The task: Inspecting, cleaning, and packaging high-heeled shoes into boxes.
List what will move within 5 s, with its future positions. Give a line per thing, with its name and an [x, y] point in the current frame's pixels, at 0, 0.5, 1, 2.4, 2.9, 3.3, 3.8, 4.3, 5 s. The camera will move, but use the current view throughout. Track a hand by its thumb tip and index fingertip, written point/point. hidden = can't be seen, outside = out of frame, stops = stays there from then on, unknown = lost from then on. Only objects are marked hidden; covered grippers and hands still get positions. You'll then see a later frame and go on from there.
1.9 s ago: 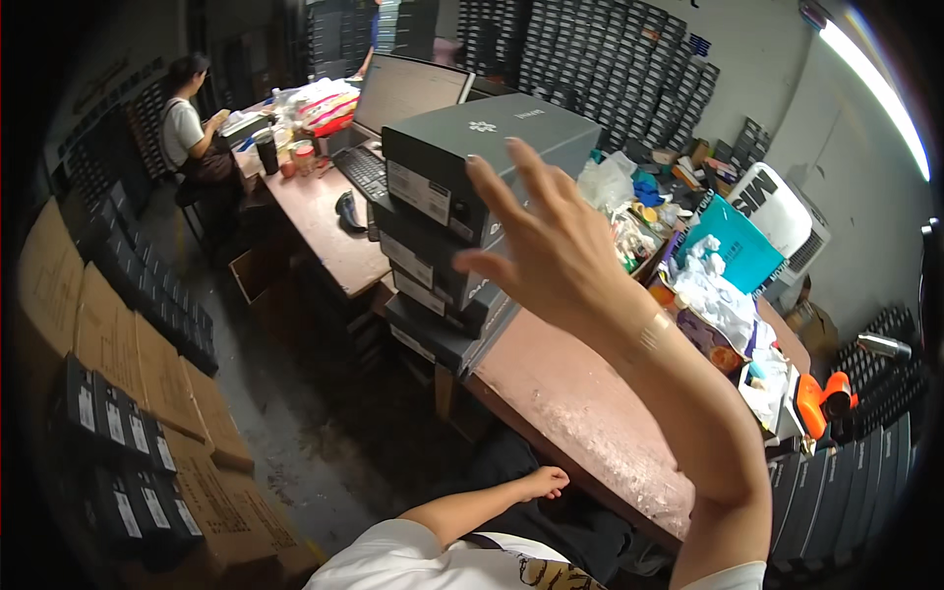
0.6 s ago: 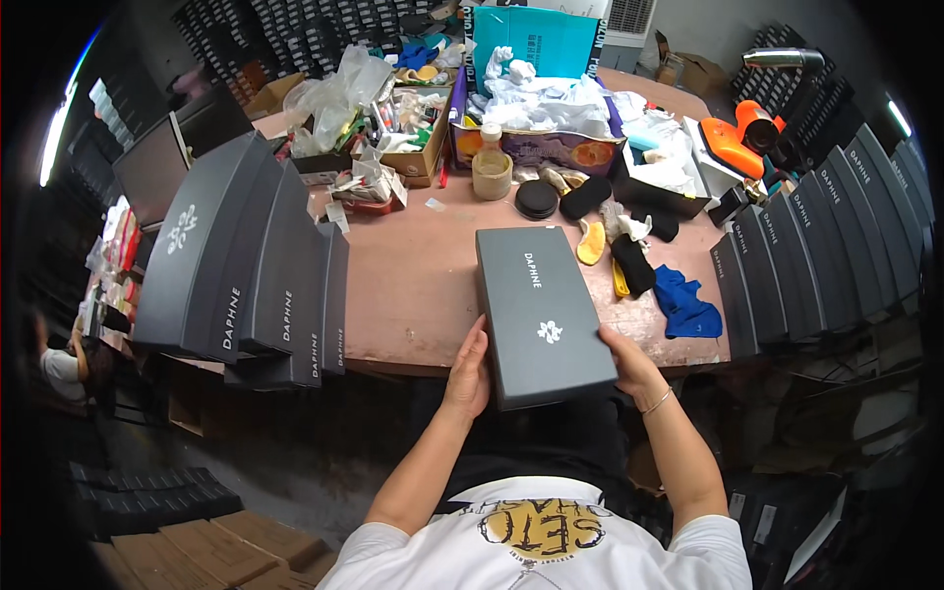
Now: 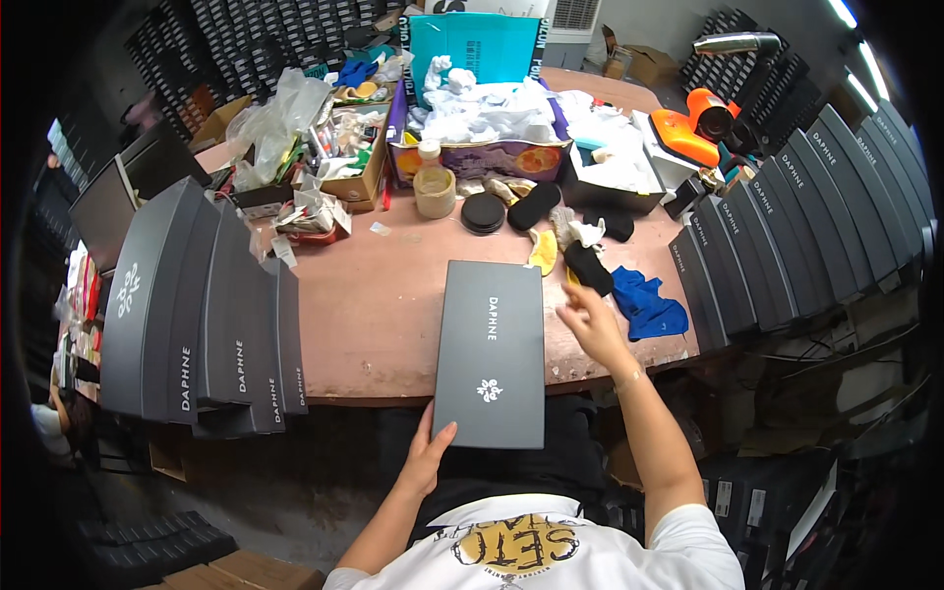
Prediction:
gray DAPHNE shoebox lid: [491, 351] [489, 391] [490, 388] [494, 394] [494, 392] [498, 392] [498, 392] [498, 392] [503, 327]
left hand: [455, 423]/[441, 401] [467, 467]/[442, 436] unknown
right hand: [556, 312]/[564, 287] [526, 311]/[523, 303] [526, 299]/[529, 297] [530, 308]/[534, 307] [540, 298]/[539, 302] [560, 295]/[550, 302] [549, 308]/[551, 290] [555, 301]/[554, 303] [570, 362]/[565, 358]

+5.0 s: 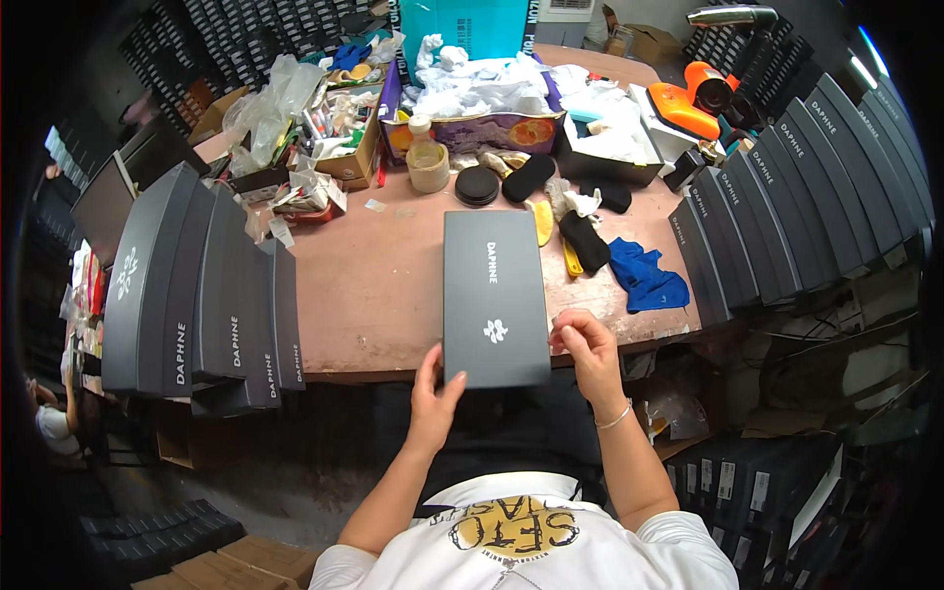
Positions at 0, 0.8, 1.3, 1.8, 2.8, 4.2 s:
gray DAPHNE shoebox lid: [494, 298] [493, 296] [493, 296] [493, 296] [493, 296] [374, 309]
left hand: [457, 373]/[436, 346] [467, 408]/[487, 407] [462, 406]/[466, 388] [475, 395]/[466, 383] [339, 425]/[338, 421] [356, 344]/[332, 313]
right hand: [561, 331]/[556, 327] [483, 407]/[483, 390] [500, 377]/[485, 368] [509, 387]/[466, 383] [458, 440]/[446, 432] [465, 350]/[464, 309]

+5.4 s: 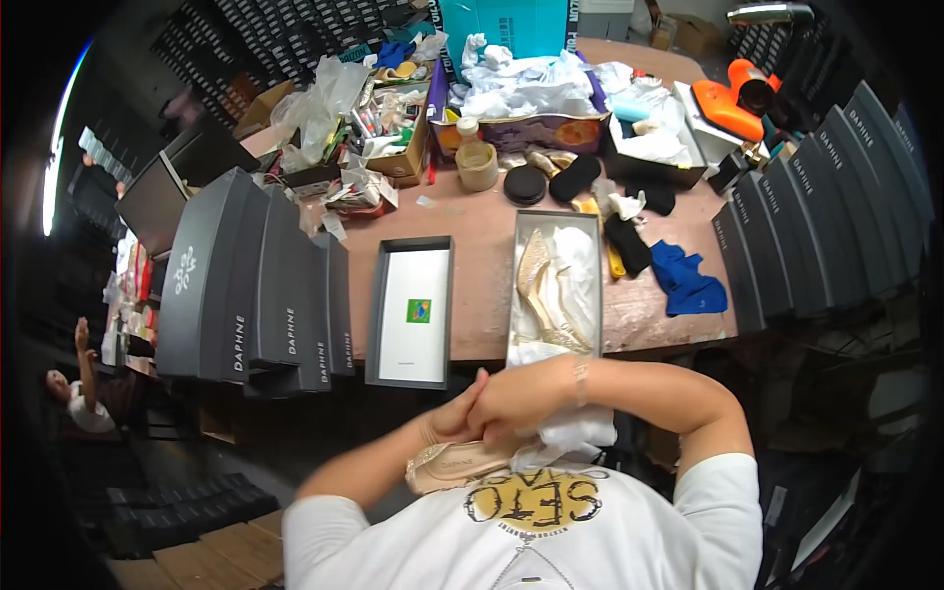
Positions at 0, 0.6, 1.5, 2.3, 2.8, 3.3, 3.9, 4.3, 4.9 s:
gold glitter high-heeled shoe: [460, 465] [452, 392] [403, 306] [403, 306] [403, 306] [403, 306] [407, 312] [406, 345] [461, 366]
gold glitter high-heeled shoe: [543, 288] [543, 288] [541, 272] [450, 323] [412, 351] [455, 352] [493, 329] [504, 331] [511, 348]
white tissue paper: [572, 431] [506, 295] [549, 340] [547, 354] [549, 306] [547, 278] stops
left hand: [478, 373]/[522, 387] [467, 354]/[497, 353] [537, 383]/[536, 365] [444, 313]/[469, 322] [433, 339]/[465, 348] [459, 351]/[475, 342] [405, 311]/[388, 300] [417, 345]/[444, 361] [476, 367]/[495, 397]
right hand: [498, 430]/[483, 427] [555, 297]/[555, 292] [550, 290]/[562, 292] [546, 317]/[544, 304] [546, 274]/[549, 268] [536, 302]/[538, 279] [521, 376]/[515, 339] [529, 381]/[511, 364] [541, 388]/[518, 390]

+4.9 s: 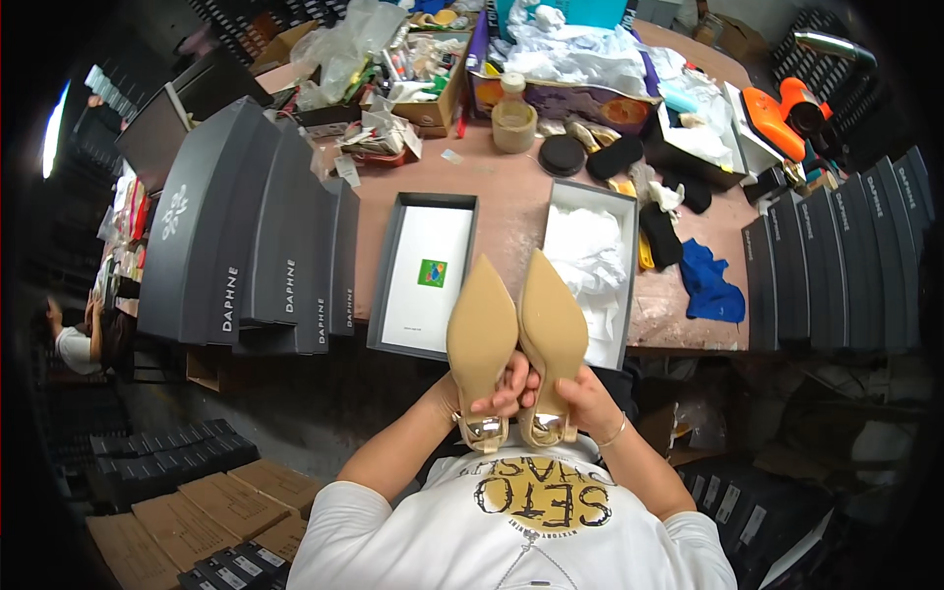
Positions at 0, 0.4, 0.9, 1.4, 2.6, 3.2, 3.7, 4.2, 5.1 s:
gold glitter high-heeled shoe: [482, 347] [486, 345] [480, 333] [481, 342] [428, 228] stops
gold glitter high-heeled shoe: [552, 339] [553, 331] [560, 321] [553, 335] [476, 352] [511, 344] [495, 356] [504, 345] [488, 342]
white wiping cloth: [659, 193] [659, 193] [659, 193] [659, 193] [659, 193] [663, 154] [633, 141] [591, 128] [613, 99]
clear plastic bottle: [513, 102] [513, 102] [513, 102] [513, 102] [513, 102] [513, 102] [513, 102] [513, 102] [556, 106]
black cloth: [661, 236] [661, 236] [661, 236] [661, 236] [661, 236] [650, 171] [617, 169] hidden hidden
left hand: [496, 348]/[512, 382] [500, 321]/[529, 329] [498, 344]/[523, 382] [496, 351]/[523, 384] [447, 290]/[495, 280] [486, 279]/[535, 276] [465, 289]/[514, 282] [476, 283]/[521, 280] [459, 288]/[503, 282]
right hand: [561, 377]/[535, 375] [572, 324]/[541, 338] [571, 373]/[539, 361] [559, 384]/[533, 370] [644, 259]/[638, 261] [676, 153]/[669, 154] [655, 128]/[665, 135] [579, 94]/[576, 102] [595, 97]/[603, 81]

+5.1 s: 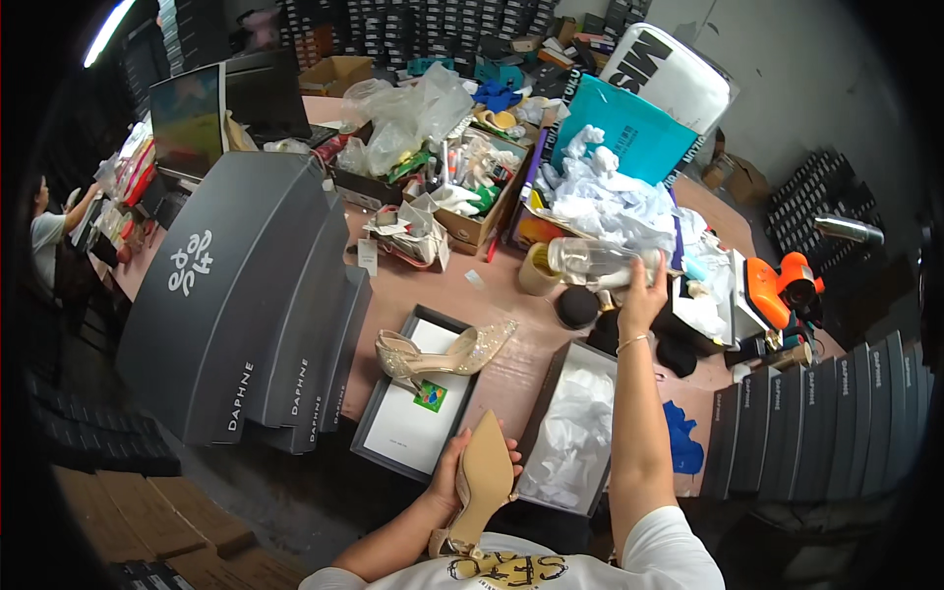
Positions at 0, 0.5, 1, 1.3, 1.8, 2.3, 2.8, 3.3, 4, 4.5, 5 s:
gold glitter high-heeled shoe: [481, 479] [485, 490] [467, 488] [491, 522] [505, 541] [501, 538] [513, 545] [507, 544] [513, 544] [516, 542] [590, 483]
white wiping cloth: [646, 271] [651, 272] [568, 325] [505, 509] [484, 529] [472, 527] [498, 541] [490, 507] [511, 479] [498, 540] [611, 488]
clear plastic bottle: [593, 263] [603, 253] [556, 249] stops
left hand: [466, 427]/[503, 425] [474, 430]/[514, 438] [445, 433]/[494, 450] [476, 464]/[514, 472] [469, 478]/[504, 482] [464, 474]/[500, 476] [473, 479]/[509, 488] [461, 472]/[496, 477] [486, 477]/[520, 488] [479, 471]/[518, 479] [510, 372]/[517, 360]
right hand: [630, 264]/[641, 249] [646, 262]/[657, 253] [577, 290]/[576, 276] [508, 514]/[509, 509] [488, 543]/[491, 542] [481, 543]/[485, 539] [504, 554]/[508, 552] [499, 519]/[501, 521] [511, 495]/[522, 489] [507, 539]/[511, 535] [628, 445]/[621, 450]

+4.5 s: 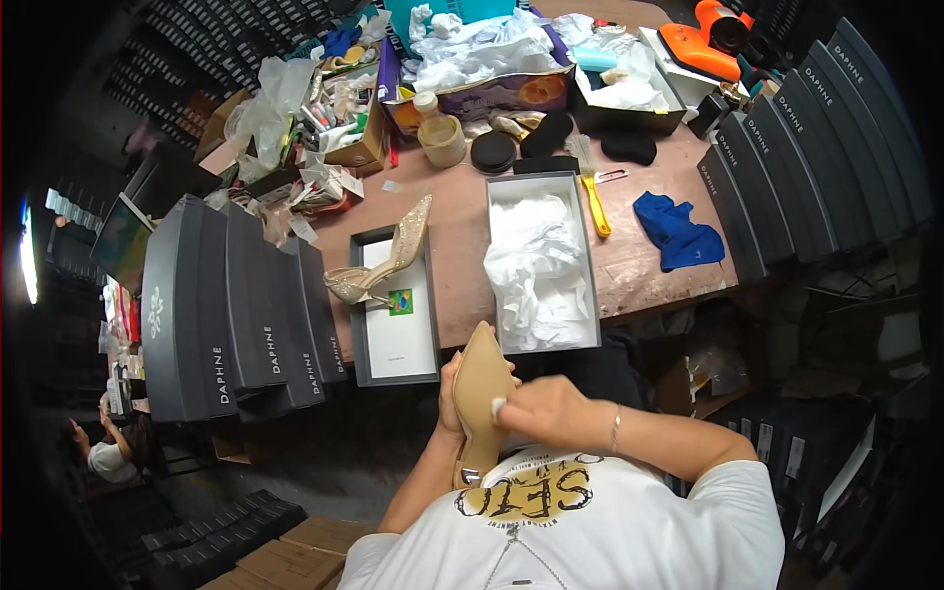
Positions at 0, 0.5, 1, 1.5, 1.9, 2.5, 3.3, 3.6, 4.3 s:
gold glitter high-heeled shoe: [383, 260] [383, 260] [407, 238] [502, 374] [509, 371] [491, 376] [500, 380] [490, 378] [490, 371]
gold glitter high-heeled shoe: [481, 398] [497, 296] [548, 253] stops
white wiping cloth: [499, 409] [590, 303] [566, 337] [536, 357] [492, 384] [510, 378] [548, 309] [541, 346] [474, 395]
left hand: [451, 345]/[499, 337] [419, 239]/[436, 227] [407, 272]/[404, 262] [510, 415]/[531, 398] [518, 420]/[532, 394] [485, 427]/[518, 401] [494, 436]/[532, 411] [480, 423]/[528, 390] [507, 433]/[517, 406]
right hand: [510, 403]/[509, 397] [582, 248]/[576, 257] [557, 282]/[554, 290] [524, 326]/[526, 323] [501, 398]/[503, 394] [513, 387]/[522, 381] [537, 269]/[549, 268] [533, 318]/[533, 309] [486, 404]/[481, 394]

